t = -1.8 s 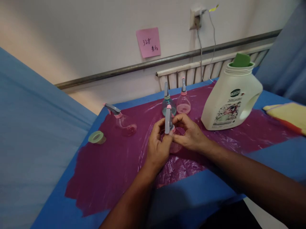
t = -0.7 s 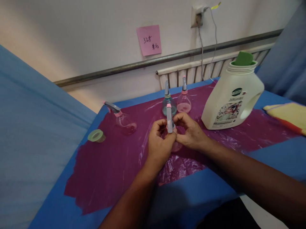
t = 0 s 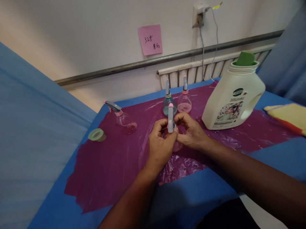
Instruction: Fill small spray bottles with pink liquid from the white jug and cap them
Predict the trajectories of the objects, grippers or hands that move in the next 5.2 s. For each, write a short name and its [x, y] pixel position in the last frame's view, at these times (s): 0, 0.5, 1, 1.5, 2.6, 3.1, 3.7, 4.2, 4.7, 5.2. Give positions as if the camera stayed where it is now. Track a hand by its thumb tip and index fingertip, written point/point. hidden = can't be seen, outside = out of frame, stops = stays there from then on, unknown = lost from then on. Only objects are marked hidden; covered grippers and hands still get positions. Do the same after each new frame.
pink spray bottle with gray trigger: [176, 139] [173, 137] [170, 136] [151, 116] [145, 117] stops
clear pink spray bottle body: [127, 123] [127, 123] [127, 123] [127, 123] [130, 122] [153, 137] [174, 137] [172, 138] stops
gray and pink spray head with tube: [114, 107] [114, 107] [114, 107] [114, 107] [119, 109] [143, 117] [172, 117] [170, 120] [166, 119] [164, 119]
left hand: [176, 128]/[173, 123] [155, 126]/[159, 123] [119, 124]/[140, 128] [114, 125]/[134, 127] [97, 133]/[126, 135] [95, 140]/[129, 139] [176, 142]/[170, 126] [173, 140]/[171, 130] [174, 139]/[169, 124] [176, 139]/[168, 126]
right hand: [171, 134]/[174, 125] [168, 135]/[175, 125] [162, 130]/[167, 120] [147, 108]/[148, 104] [118, 120]/[122, 114] [141, 131]/[146, 123] [166, 132]/[172, 124] [165, 134]/[172, 116] [167, 132]/[169, 113] [169, 130]/[171, 109]

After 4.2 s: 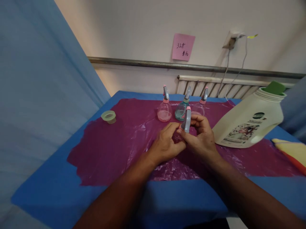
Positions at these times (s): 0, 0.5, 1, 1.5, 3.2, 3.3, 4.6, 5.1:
gray and pink spray head with tube: [187, 120] [184, 117] [183, 117] [183, 117] [121, 162] [102, 169] [99, 154] [99, 154]
white jug with green spout: [250, 120] [250, 120] [250, 120] [250, 120] [250, 120] [250, 120] [250, 120] [244, 119]
left hand: [183, 140]/[184, 130] [184, 139]/[183, 124] [186, 140]/[182, 125] [186, 141]/[180, 125] unknown
right hand: [178, 131]/[188, 118] [180, 130]/[187, 114] [183, 129]/[190, 111] [181, 130]/[189, 111] [138, 159]/[118, 158] [121, 159]/[107, 162] [212, 155]/[211, 142] [261, 116]/[267, 121]

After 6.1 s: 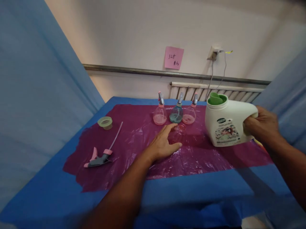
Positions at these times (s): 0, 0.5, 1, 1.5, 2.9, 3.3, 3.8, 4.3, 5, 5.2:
clear pink spray bottle body: [177, 135] [179, 137] [180, 137] [181, 138] stops
white jug with green spout: [229, 122] [228, 126] [230, 123] [233, 121] [234, 118] [234, 117] stops
left hand: [180, 145]/[177, 125] [182, 147]/[178, 126] [183, 147]/[180, 127] [184, 148]/[181, 128] [184, 150]/[182, 129] stops
right hand: [243, 118]/[240, 116] [240, 116]/[240, 115] [241, 111]/[241, 109] [243, 108]/[244, 105] [246, 105]/[248, 103] [245, 105]/[248, 103] [245, 103]/[247, 101] stops

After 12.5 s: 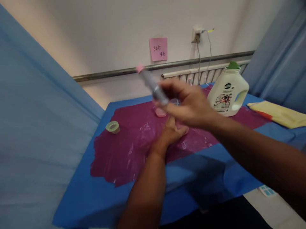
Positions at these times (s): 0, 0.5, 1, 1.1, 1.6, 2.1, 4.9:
clear pink spray bottle body: [181, 127] [182, 121] stops
gray and pink spray head with tube: [154, 87] [195, 68] [180, 102] [181, 102] [181, 103] stops
left hand: [182, 124]/[177, 112] [186, 128]/[179, 112] [186, 127]/[180, 111] [186, 126]/[180, 110] [187, 126]/[180, 111] [187, 126]/[181, 107] [186, 128]/[180, 105]
right hand: [156, 104]/[150, 94] [187, 83]/[189, 77] [182, 112]/[179, 109] [182, 112]/[179, 109] [182, 114]/[178, 107] [179, 115]/[181, 101] [182, 115]/[183, 98]

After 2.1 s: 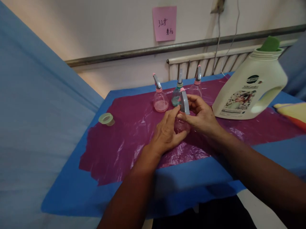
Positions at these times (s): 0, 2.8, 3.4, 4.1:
gray and pink spray head with tube: [184, 102] [184, 103] [178, 98] [178, 98]
left hand: [186, 130]/[181, 106] [185, 131]/[180, 104] [180, 128]/[173, 104] [172, 137]/[160, 116]
right hand: [177, 117]/[182, 99] [181, 117]/[185, 95] [187, 111]/[191, 96] [217, 123]/[211, 110]

